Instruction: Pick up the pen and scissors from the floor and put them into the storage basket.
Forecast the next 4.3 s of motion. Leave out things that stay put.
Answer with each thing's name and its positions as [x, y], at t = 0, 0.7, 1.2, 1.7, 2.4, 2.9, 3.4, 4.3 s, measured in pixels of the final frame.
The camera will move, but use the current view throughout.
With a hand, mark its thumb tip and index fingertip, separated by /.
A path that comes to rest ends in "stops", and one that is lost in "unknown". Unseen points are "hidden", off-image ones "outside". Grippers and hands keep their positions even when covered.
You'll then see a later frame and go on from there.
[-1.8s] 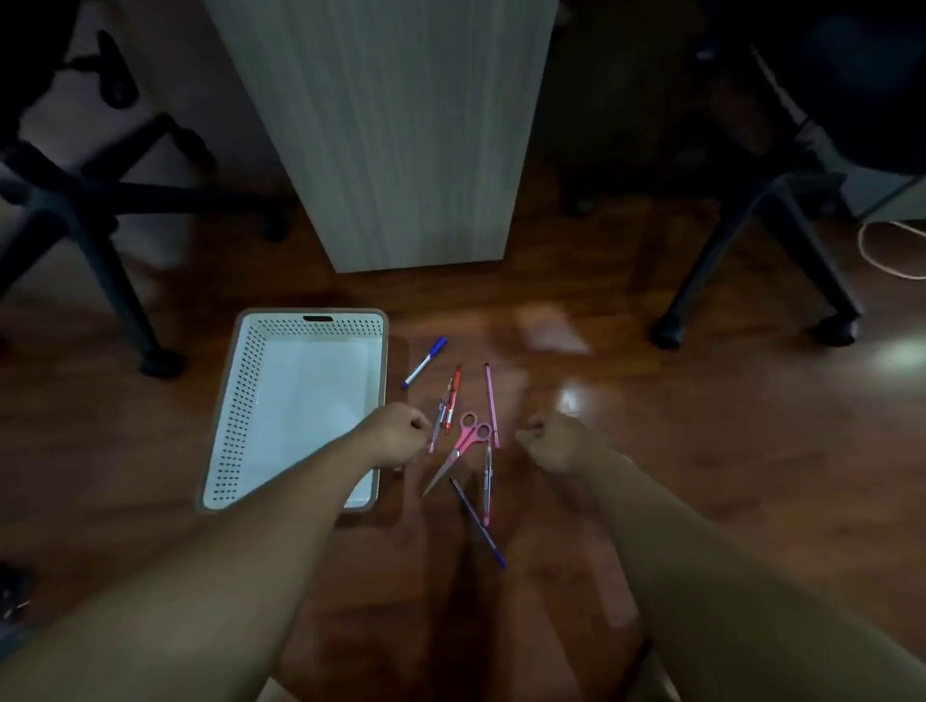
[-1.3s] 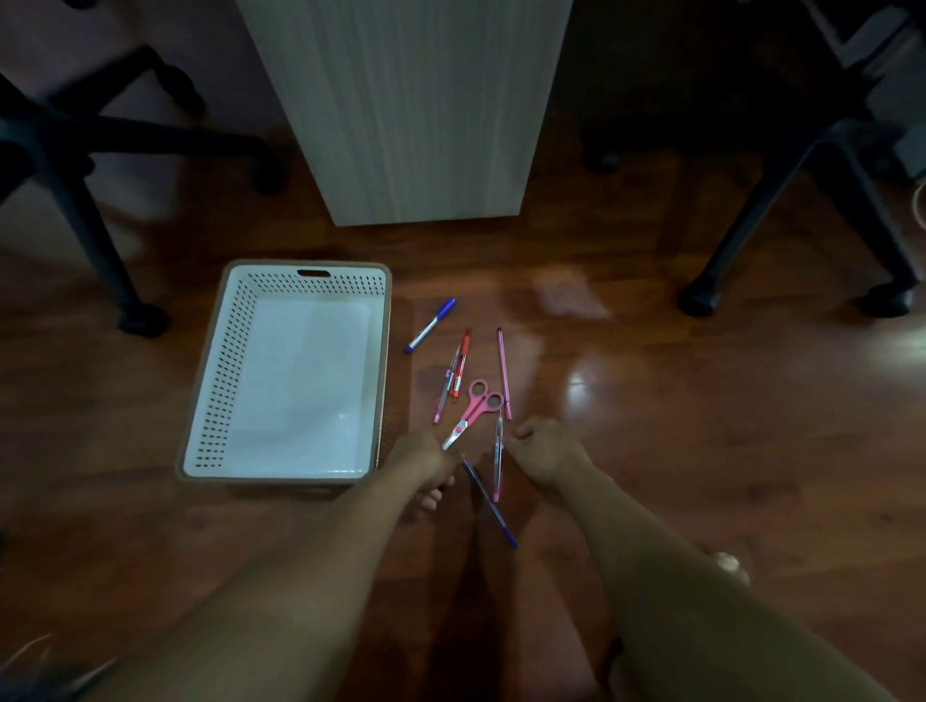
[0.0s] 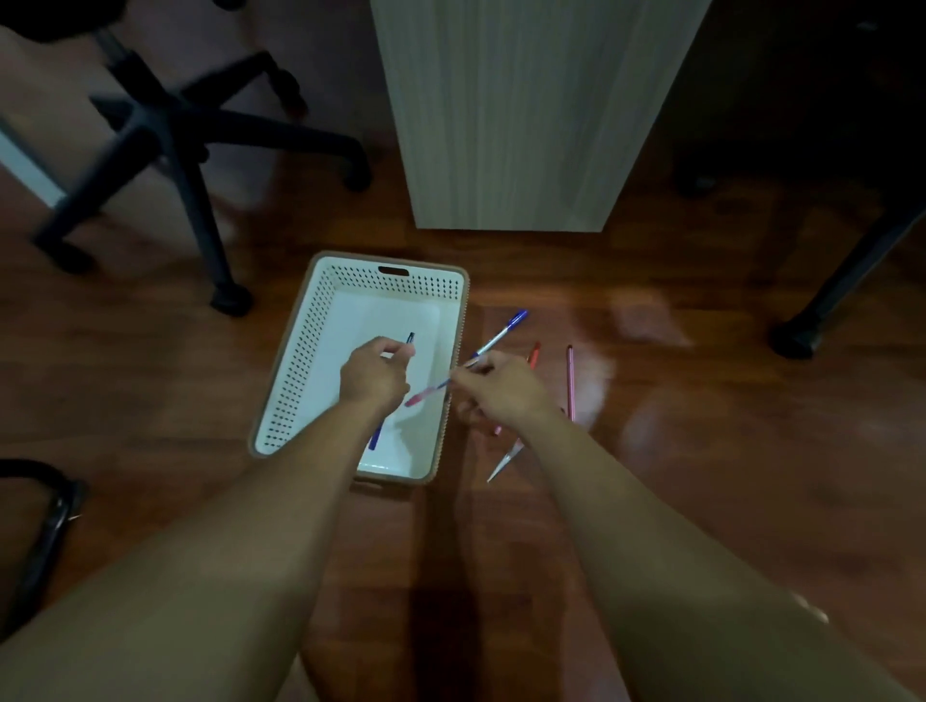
pink-handled scissors: [517, 447] [517, 447] [517, 447] [533, 387] [382, 379] [385, 381] stops
thin dark blue pen: [391, 392] [420, 408] stops
clear pen with pink cap: [441, 385] [439, 401] [438, 412] stops
thin pink pen: [570, 385] [570, 385] [570, 385] [580, 361] [421, 351] [426, 362] [430, 372] [430, 372]
clear pen with pink cap: [513, 389] [513, 389] [513, 389] [513, 389] [513, 389] [513, 389] [513, 389] [463, 293]
red pen: [532, 360] [532, 360] [532, 360] [532, 360] [532, 360] [532, 360] [532, 360] [521, 324]
left hand: [408, 345]/[408, 348] [502, 353]/[502, 366] [533, 436]/[519, 429] [539, 407]/[532, 417] [380, 389]/[374, 404] [421, 325]/[424, 329] [503, 408]/[494, 405] [471, 329]/[455, 338]
right hand: [458, 381]/[463, 385] [570, 372]/[570, 388] [567, 420]/[574, 433] [545, 394]/[556, 421] [411, 376]/[430, 394] [502, 357]/[499, 390] [525, 397]/[544, 413] [504, 345]/[511, 369]

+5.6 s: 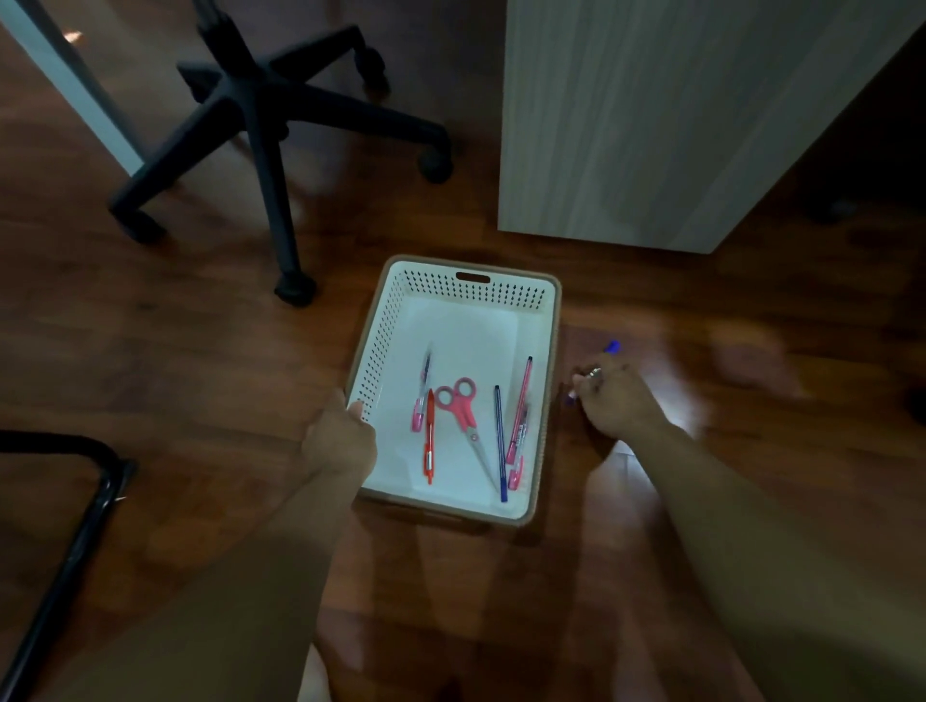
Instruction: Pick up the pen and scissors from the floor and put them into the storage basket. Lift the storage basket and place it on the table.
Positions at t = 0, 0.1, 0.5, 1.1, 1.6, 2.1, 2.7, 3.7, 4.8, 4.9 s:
white storage basket with brown rim: [454, 389] [451, 389] [480, 383] [522, 372] [528, 369] [537, 348] [549, 336] hidden hidden hidden
white marker with blue cap: [595, 372] [611, 378] [642, 356] [544, 371] outside stops
left hand: [355, 405]/[349, 409] [356, 407]/[349, 408] [385, 407]/[378, 400] [431, 403]/[421, 390] [436, 388]/[423, 385] [462, 338]/[452, 365] [447, 313]/[447, 341] unknown
right hand: [574, 381]/[579, 382] [592, 389]/[598, 397] [622, 357]/[658, 349] [531, 376]/[545, 367] [609, 344]/[625, 313] [619, 372]/[595, 355] [646, 379]/[617, 344] unknown

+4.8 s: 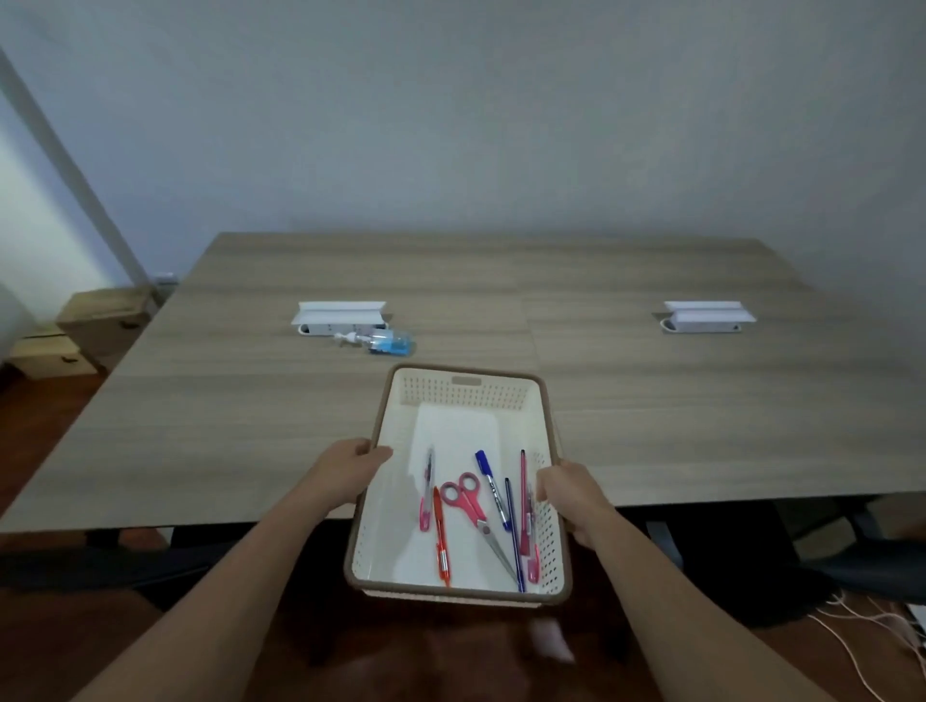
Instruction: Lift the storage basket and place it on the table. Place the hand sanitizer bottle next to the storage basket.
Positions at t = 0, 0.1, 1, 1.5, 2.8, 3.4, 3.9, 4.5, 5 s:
white storage basket with brown rim: [460, 482] [463, 472] [461, 359] [478, 341] [491, 341] [487, 329] stops
blue hand sanitizer pump bottle: [379, 342] [379, 342] [379, 342] [379, 342] [379, 342] [376, 338] [390, 324] [408, 308] [407, 311]
left hand: [388, 449]/[387, 467] [388, 426]/[389, 438] [385, 313]/[381, 323] [409, 336]/[409, 341] [424, 326]/[426, 341] [353, 322]/[362, 330] [376, 299]/[378, 306] [409, 295]/[406, 292] [403, 321]/[389, 318]
right hand: [551, 500]/[534, 491] [548, 479]/[528, 469] [516, 324]/[514, 331] [541, 328]/[535, 336] [521, 311]/[531, 314] [393, 324]/[395, 321] [399, 326]/[401, 317] [411, 305]/[410, 300] [447, 313]/[454, 310]

